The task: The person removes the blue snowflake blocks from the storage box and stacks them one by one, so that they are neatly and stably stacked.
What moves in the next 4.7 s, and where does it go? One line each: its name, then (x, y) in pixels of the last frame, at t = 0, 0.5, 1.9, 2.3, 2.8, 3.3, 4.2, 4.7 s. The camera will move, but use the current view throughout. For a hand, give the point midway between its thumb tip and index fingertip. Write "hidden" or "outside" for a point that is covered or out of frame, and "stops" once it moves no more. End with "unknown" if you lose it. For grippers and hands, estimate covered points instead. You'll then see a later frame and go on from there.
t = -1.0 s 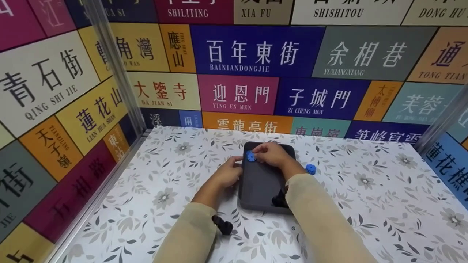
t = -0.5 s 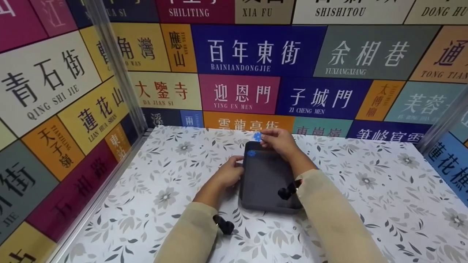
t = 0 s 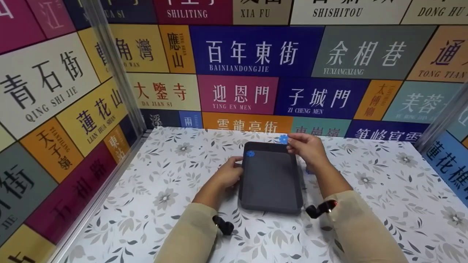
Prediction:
blue snowflake block: (284, 139) (310, 152) (312, 166) stops
right hand: (291, 134) (318, 147) (320, 159) (320, 159) (314, 151) (296, 142) (271, 121) (263, 140)

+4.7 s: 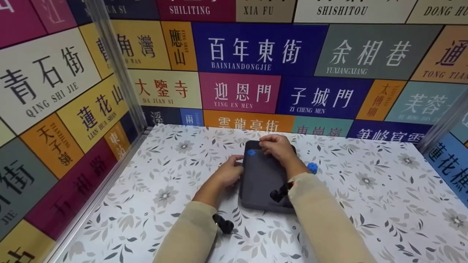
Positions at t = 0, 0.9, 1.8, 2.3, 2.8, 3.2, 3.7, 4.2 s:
blue snowflake block: (251, 152) (251, 152) (252, 154) (251, 154) (255, 143) (278, 141) (312, 149) (315, 161)
right hand: (264, 138) (257, 148) (256, 151) (257, 149) (263, 138) (285, 136) (320, 145) (324, 156)

